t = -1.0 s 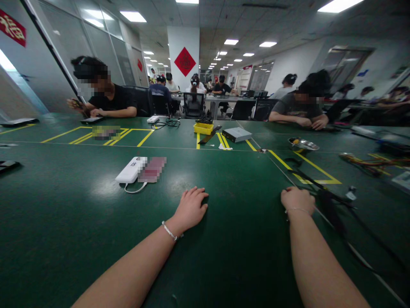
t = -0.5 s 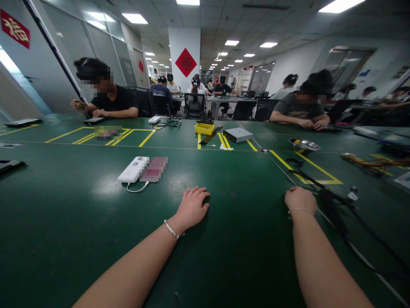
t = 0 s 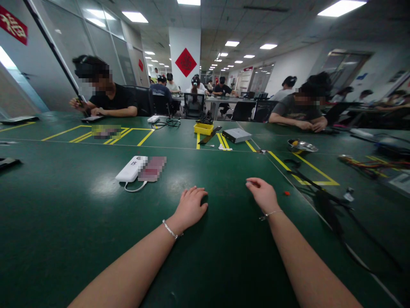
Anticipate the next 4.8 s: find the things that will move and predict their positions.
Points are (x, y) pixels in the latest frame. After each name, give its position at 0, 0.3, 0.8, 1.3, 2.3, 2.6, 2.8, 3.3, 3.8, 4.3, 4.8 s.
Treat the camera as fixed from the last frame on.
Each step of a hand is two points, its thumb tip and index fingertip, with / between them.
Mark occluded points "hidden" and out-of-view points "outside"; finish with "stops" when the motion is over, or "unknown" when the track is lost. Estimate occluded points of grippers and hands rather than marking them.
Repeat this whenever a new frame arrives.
small orange plastic cap: (286, 193) (286, 193) hidden hidden (218, 194) stops
left hand: (206, 204)/(208, 195) (215, 207)/(214, 189) (208, 195)/(207, 187) (209, 196)/(207, 191) (210, 198)/(211, 194) (207, 196)/(210, 193) (205, 194)/(208, 192) (206, 192)/(206, 188) (208, 197)/(206, 189) (207, 197)/(206, 190) (204, 190)/(208, 194)
right hand: (248, 184)/(247, 181) (211, 200)/(211, 196) (263, 185)/(270, 176) (272, 191)/(267, 189) (219, 195)/(218, 190) (219, 195)/(217, 188) (219, 195)/(218, 190) (218, 194)/(215, 191) (216, 200)/(217, 194) stops

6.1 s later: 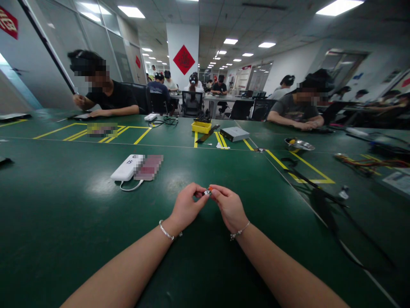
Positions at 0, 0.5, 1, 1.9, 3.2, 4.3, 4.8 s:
small silver metal connector: (207, 192) (203, 189) (207, 193) hidden hidden (217, 191) (203, 190)
small orange plastic cap: (211, 188) (205, 187) (210, 190) hidden hidden (291, 196) (291, 196)
left hand: (208, 196)/(206, 194) (204, 192)/(204, 190) (207, 197)/(205, 194) (201, 199)/(203, 197) (205, 205)/(207, 195) (205, 195)/(207, 188) (201, 190)/(205, 185)
right hand: (213, 190)/(211, 186) (211, 192)/(206, 184) (209, 193)/(207, 188) (289, 188)/(289, 187) (285, 196)/(280, 188) (221, 192)/(217, 190) (253, 183)/(258, 178)

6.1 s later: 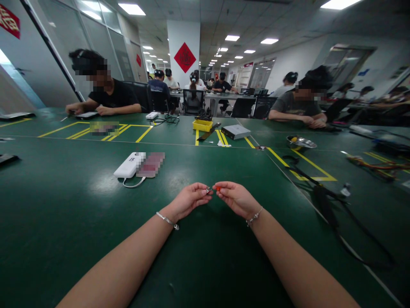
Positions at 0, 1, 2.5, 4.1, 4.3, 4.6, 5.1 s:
small silver metal connector: (209, 190) (207, 189) (207, 186) hidden hidden (289, 190) hidden
small orange plastic cap: (217, 188) (213, 191) (211, 185) hidden hidden (288, 191) hidden
right hand: (219, 190)/(217, 185) (216, 193)/(215, 188) (214, 186)/(209, 183) unknown

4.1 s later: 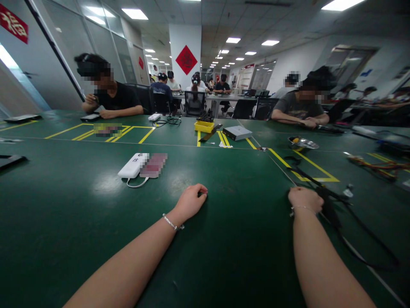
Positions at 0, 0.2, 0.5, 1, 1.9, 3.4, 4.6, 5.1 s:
small silver metal connector: hidden hidden (291, 191) hidden hidden (205, 187) (213, 193) (211, 190)
small orange plastic cap: hidden hidden (290, 192) hidden hidden hidden (219, 191) (219, 192)
left hand: (205, 194)/(208, 192) (206, 196)/(208, 188) (207, 198)/(210, 186) (207, 199)/(211, 190) (207, 202)/(212, 197) (207, 191)/(207, 183) (212, 199)/(213, 190) (211, 198)/(211, 187)

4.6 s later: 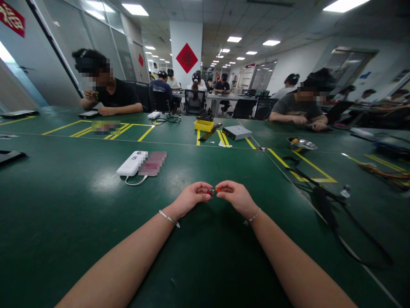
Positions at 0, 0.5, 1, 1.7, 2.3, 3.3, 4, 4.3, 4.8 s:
small silver metal connector: (212, 192) (210, 189) (207, 189) (208, 186) (208, 186) (205, 185) (206, 186) (214, 187) hidden
small orange plastic cap: (218, 190) (218, 190) (215, 189) (213, 187) (212, 188) (208, 183) (209, 184) (216, 185) hidden
left hand: (211, 198)/(212, 189) (210, 196)/(210, 186) (208, 193)/(210, 187) (205, 184)/(208, 191) (208, 190)/(209, 184) (206, 187)/(205, 184) (206, 189)/(205, 186) (211, 196)/(211, 186) (204, 194)/(206, 189)
right hand: (217, 196)/(216, 188) (219, 188)/(216, 190) (218, 186)/(215, 188) (215, 190)/(214, 186) (214, 190)/(212, 187) (211, 190)/(207, 179) (211, 191)/(207, 181) (219, 184)/(216, 180) (285, 188)/(282, 186)

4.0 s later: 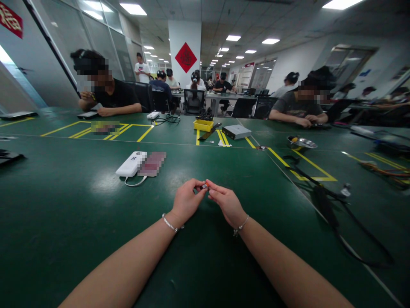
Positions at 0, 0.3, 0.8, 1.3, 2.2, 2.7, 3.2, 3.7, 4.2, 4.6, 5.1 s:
small silver metal connector: (205, 187) (214, 187) hidden hidden (287, 191) (257, 192) (231, 192) (210, 192) (201, 183) (203, 186) (208, 189)
small orange plastic cap: (208, 185) (216, 185) hidden hidden (287, 192) (287, 192) (287, 192) (287, 192) (264, 192) (245, 193) (220, 193)
left hand: (205, 189)/(204, 187) (210, 196)/(210, 187) (204, 194)/(205, 189) (204, 196)/(206, 192) (206, 200)/(207, 190) (206, 200)/(207, 190) (206, 198)/(208, 189) (210, 193)/(211, 191) (204, 186)/(204, 182) (206, 190)/(204, 184) (209, 189)/(209, 187)
right hand: (210, 191)/(207, 181) (219, 184)/(216, 181) (285, 187)/(282, 186) (292, 185)/(290, 184) (255, 183)/(249, 177) (286, 193)/(280, 187) (269, 180)/(268, 176) (214, 195)/(211, 187) (286, 193)/(285, 189) (244, 182)/(243, 180) (218, 188)/(220, 191)

